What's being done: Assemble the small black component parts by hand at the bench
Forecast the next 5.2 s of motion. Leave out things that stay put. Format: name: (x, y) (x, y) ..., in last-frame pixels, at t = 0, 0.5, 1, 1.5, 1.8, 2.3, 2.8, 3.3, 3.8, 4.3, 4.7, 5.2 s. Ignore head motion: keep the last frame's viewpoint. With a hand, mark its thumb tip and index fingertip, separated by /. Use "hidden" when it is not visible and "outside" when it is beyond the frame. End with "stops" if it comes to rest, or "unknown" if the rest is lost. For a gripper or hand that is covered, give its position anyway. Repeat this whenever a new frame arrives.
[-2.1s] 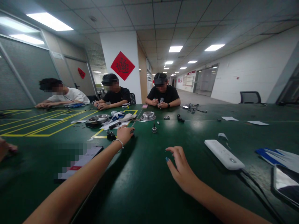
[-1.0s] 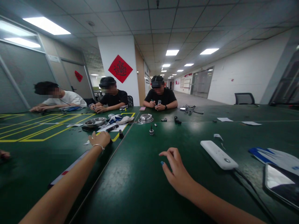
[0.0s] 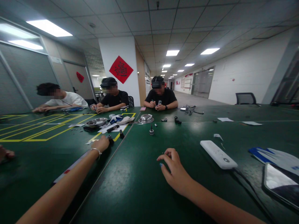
black plastic socket part: hidden hidden (127, 147) (138, 143) (141, 138) (144, 145) (148, 155) (150, 162) (153, 165) stops
small silver metal cylinder: hidden hidden hidden hidden hidden hidden (160, 177) (164, 161) (159, 162) stops
right hand: (164, 166)/(158, 161) (164, 168)/(157, 163) (163, 169)/(157, 164) (164, 170)/(157, 165) (164, 172)/(157, 167) (165, 168)/(158, 159) (159, 183)/(160, 171) (163, 163)/(160, 159) (162, 164)/(157, 162) (160, 164)/(154, 162) (162, 165)/(153, 163) (164, 159)/(164, 149)

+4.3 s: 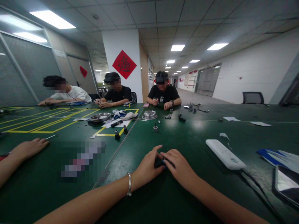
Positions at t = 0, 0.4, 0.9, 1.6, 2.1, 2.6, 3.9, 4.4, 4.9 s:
black plastic socket part: (159, 162) (159, 162) (162, 162) (130, 150) (112, 135) hidden hidden (145, 140) (153, 147)
left hand: (163, 167)/(163, 147) (163, 168)/(163, 146) (166, 169)/(166, 147) (129, 148)/(130, 145) (112, 132)/(112, 132) (115, 123)/(114, 120) (126, 130)/(125, 129) (147, 141)/(147, 139) (164, 165)/(170, 151)
right hand: (166, 161)/(159, 159) (167, 162)/(158, 160) (169, 155)/(169, 146) (169, 161)/(164, 153) (170, 161)/(163, 156) (170, 163)/(162, 159) (169, 162)/(162, 157) (169, 164)/(163, 159) (171, 163)/(166, 151)

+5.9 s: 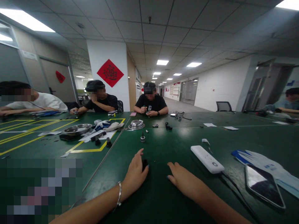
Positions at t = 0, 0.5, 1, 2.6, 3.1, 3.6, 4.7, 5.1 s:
black plastic socket part: (145, 164) (150, 168) (150, 171) (110, 156) (90, 147) (92, 147) (95, 146) (95, 146)
left hand: (146, 165)/(143, 150) (151, 172)/(149, 152) (155, 179)/(155, 156) (111, 154)/(110, 151) (92, 149)/(89, 148) unknown
right hand: (171, 177)/(167, 166) (161, 171)/(157, 168) (158, 170)/(156, 166) (167, 160)/(163, 153) (166, 161)/(162, 155) (165, 162)/(161, 157) (163, 166)/(157, 164) (163, 167)/(157, 164)

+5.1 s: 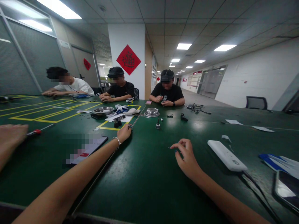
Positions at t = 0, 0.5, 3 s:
black plastic socket part: (129, 127) (142, 135) (159, 148)
left hand: (131, 128)/(131, 126) (145, 137)/(144, 134) unknown
right hand: (178, 152)/(172, 149) (176, 153)/(170, 150) (174, 162)/(163, 153)

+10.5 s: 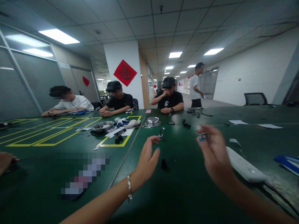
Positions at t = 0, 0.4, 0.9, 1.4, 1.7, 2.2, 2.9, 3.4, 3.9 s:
black plastic socket part: (164, 164) (164, 164) (165, 166) (168, 171) stops
small silver metal cylinder: (202, 136) (175, 154) (170, 160) (176, 160) (178, 169) (185, 179) (201, 185) (201, 185) (196, 196)
left hand: (157, 148)/(159, 139) (162, 166)/(163, 154) (167, 170)/(168, 163) (166, 166)/(166, 153) (161, 160)/(169, 155) (166, 159)/(171, 160) (167, 164)/(173, 153) (170, 172)/(176, 158) (177, 182)/(174, 159)
right hand: (194, 139)/(193, 131) (175, 154)/(173, 149) (172, 162)/(167, 157) (175, 160)/(169, 152) (180, 167)/(164, 163) (183, 175)/(161, 165) (193, 179)/(165, 178) (194, 179)/(169, 178) (189, 189)/(172, 200)

